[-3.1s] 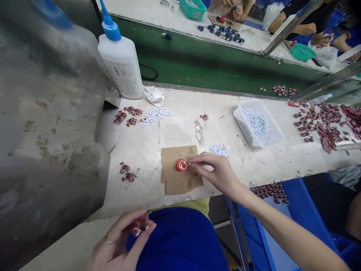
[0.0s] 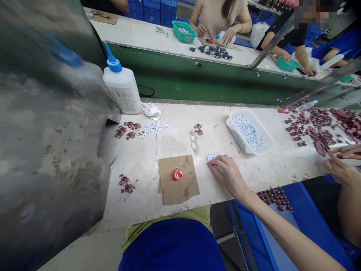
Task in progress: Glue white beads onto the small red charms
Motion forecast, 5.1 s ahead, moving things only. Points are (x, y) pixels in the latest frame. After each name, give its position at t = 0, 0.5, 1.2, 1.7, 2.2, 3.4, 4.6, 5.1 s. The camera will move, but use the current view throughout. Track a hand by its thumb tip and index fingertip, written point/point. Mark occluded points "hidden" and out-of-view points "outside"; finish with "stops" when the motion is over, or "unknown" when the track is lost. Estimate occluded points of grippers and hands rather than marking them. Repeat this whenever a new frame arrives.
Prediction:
small red charm: hidden hidden (150, 214) (161, 206) (171, 208) (172, 208) (186, 123) (186, 123)
tiny white bead: hidden (208, 171) (181, 174) (186, 179) (181, 206) (180, 206) hidden hidden
right hand: (211, 165)/(208, 166) (209, 170)/(209, 172) (186, 175)/(181, 177) (191, 181)/(187, 181) (186, 212)/(183, 210) (179, 219)/(174, 203) (211, 163)/(209, 163) (215, 173)/(211, 174)

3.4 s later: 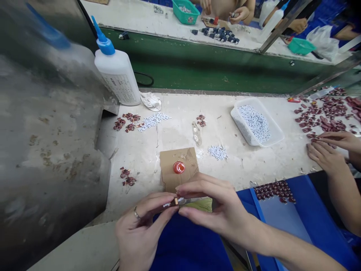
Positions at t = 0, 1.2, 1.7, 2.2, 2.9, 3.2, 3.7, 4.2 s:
small red charm: (173, 202) (188, 114) stops
small red charm: hidden hidden hidden (146, 211) (157, 195) (160, 195) (165, 195) (168, 197)
tiny white bead: hidden hidden (213, 165) (205, 166) (186, 167) (183, 167) (181, 178) (175, 193)
right hand: (181, 213)/(175, 197) (214, 156)/(211, 156) (218, 166)/(214, 167) (212, 170)/(206, 169) (195, 170)/(189, 170) (188, 168)/(182, 170) (186, 178)/(181, 180) (181, 198)/(173, 195)

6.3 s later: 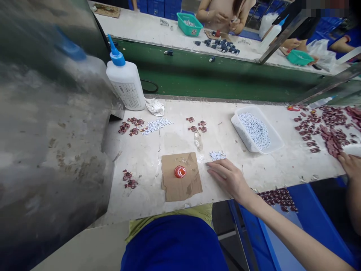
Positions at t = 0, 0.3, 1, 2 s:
small red charm: hidden hidden (158, 201) (159, 194)
tiny white bead: hidden hidden (202, 166) (185, 170)
right hand: (212, 171)/(206, 166) (208, 166)/(206, 168) (208, 171)/(203, 169) (189, 172)/(184, 173)

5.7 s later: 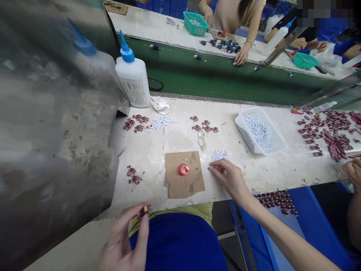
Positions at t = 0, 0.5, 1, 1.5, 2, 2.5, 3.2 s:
small red charm: hidden (162, 195) (164, 192) (166, 191) (171, 191) (178, 197) (183, 196)
tiny white bead: (209, 167) (194, 168) (189, 168) (188, 168) (188, 168) (185, 193) hidden
right hand: (210, 166)/(210, 167) (197, 169)/(195, 171) (193, 169)/(188, 169) (193, 170)/(188, 171) (193, 171)/(188, 172) (191, 196)/(185, 196) (194, 200)/(183, 200)

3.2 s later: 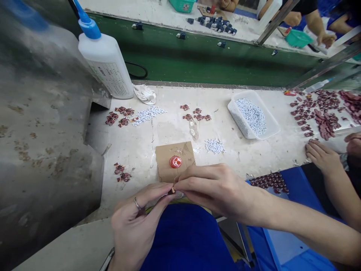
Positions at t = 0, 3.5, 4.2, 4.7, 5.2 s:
small red charm: (170, 192) (195, 102) stops
small red charm: hidden (129, 215) (151, 186) (153, 186) (162, 186)
tiny white bead: hidden (203, 158) (184, 161) (180, 161) (180, 162)
left hand: (173, 194)/(173, 188) (139, 216)/(131, 212) (155, 188)/(150, 181) (158, 190)/(154, 179) (166, 189)/(164, 183)
right hand: (184, 195)/(172, 196) (211, 159)/(202, 160) (187, 162)/(185, 162) (186, 161)/(180, 163) (186, 165)/(180, 166)

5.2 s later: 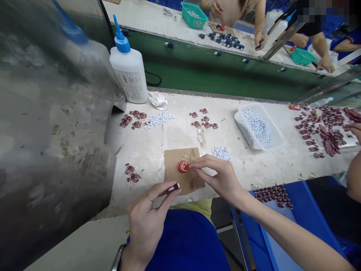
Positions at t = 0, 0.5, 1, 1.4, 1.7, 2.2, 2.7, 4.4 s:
small red charm: (173, 188) (181, 190) (185, 191) (186, 193) (181, 193) (182, 199) (181, 195) (200, 103)
tiny white bead: (190, 166) (187, 186) (190, 189) (193, 189) (189, 189) (188, 197) (188, 192) hidden
left hand: (176, 192)/(176, 185) (180, 195)/(183, 189) (182, 194)/(184, 189) (183, 196)/(185, 189) (182, 198)/(181, 189) (181, 207)/(180, 199) (179, 200)/(176, 190) unknown
right hand: (196, 169)/(190, 170) (192, 190)/(188, 188) (199, 195)/(190, 192) (195, 198)/(189, 181) (195, 193)/(189, 187) (197, 203)/(186, 201) (196, 200)/(186, 187) (217, 163)/(212, 162)

